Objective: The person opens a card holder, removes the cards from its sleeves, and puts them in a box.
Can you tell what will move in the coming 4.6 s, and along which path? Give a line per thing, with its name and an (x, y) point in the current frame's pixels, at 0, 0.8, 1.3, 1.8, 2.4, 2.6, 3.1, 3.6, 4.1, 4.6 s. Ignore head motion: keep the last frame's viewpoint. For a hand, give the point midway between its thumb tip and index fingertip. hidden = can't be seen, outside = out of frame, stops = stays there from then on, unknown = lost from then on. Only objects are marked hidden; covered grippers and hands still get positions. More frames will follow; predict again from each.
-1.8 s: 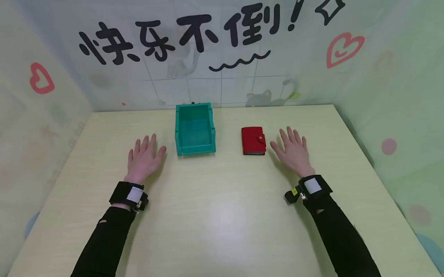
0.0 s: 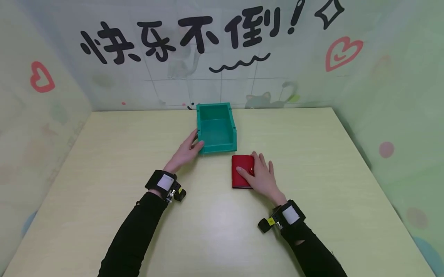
red card holder: (243, 172) (233, 180) (233, 180) (228, 184) stops
left hand: (198, 134) (206, 152) (217, 169) (220, 177) stops
right hand: (243, 160) (234, 169) (236, 178) (233, 185) (235, 190) (235, 189) (235, 187) (234, 187) (236, 186) (243, 181)

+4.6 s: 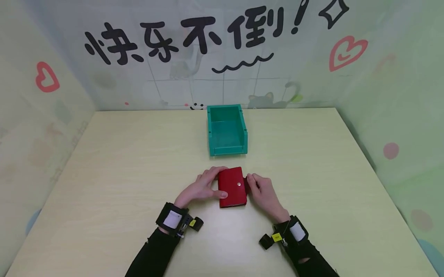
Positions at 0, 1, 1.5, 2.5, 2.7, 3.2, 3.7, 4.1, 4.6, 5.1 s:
red card holder: (232, 187) (234, 186) (232, 187) (224, 189) stops
red VIP card: hidden hidden hidden (233, 189) (233, 189) (232, 189) (224, 187) (211, 187) stops
left hand: (226, 179) (224, 177) (216, 170) (210, 169) (210, 169) (212, 173) (217, 179) (211, 181) (203, 182) (204, 181)
right hand: (245, 182) (237, 173) (235, 174) (228, 177) (228, 177) (234, 175) (225, 180) (220, 183) (225, 180) (218, 180)

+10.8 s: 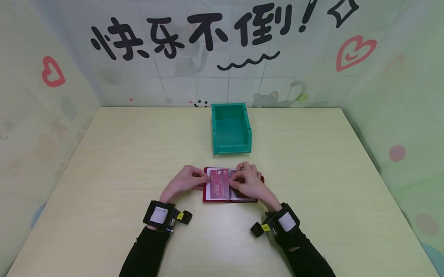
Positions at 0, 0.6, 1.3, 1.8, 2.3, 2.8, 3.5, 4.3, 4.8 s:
red VIP card: (219, 185) (219, 184) (220, 184) (230, 182) (241, 166) (235, 133) (224, 138) stops
right hand: (227, 181) (227, 182) (225, 182) (234, 180) (244, 164) (236, 127) (224, 136) (223, 138) (235, 157)

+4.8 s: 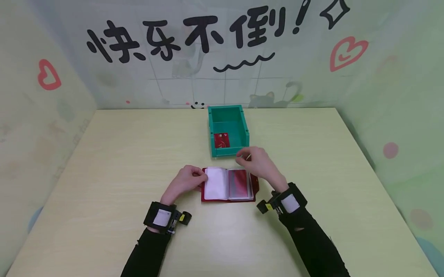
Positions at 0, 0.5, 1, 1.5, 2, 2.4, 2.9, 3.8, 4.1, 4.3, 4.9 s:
red VIP card: (238, 184) (238, 184) (237, 185) (236, 184) (234, 185) (234, 184) (233, 184) (219, 182) (215, 184) stops
left hand: (205, 177) (206, 178) (208, 174) (209, 174) (208, 174) (208, 174) (221, 179) (216, 176) (209, 180) (206, 182) (203, 183)
right hand: (232, 157) (233, 174) (233, 172) (232, 168) (234, 169) (235, 168) (233, 166) (234, 169) (231, 173) (223, 178) (220, 182)

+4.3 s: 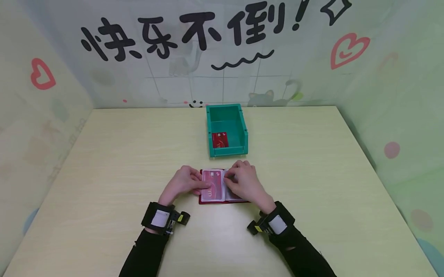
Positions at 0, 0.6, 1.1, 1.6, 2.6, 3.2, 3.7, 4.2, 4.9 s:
red VIP card: (212, 185) (212, 186) (214, 185) (214, 185) (217, 185) (227, 183) (236, 171) (225, 141) (222, 133)
right hand: (222, 178) (218, 182) (219, 182) (219, 181) (221, 181) (230, 179) (237, 167) (227, 140) (224, 127)

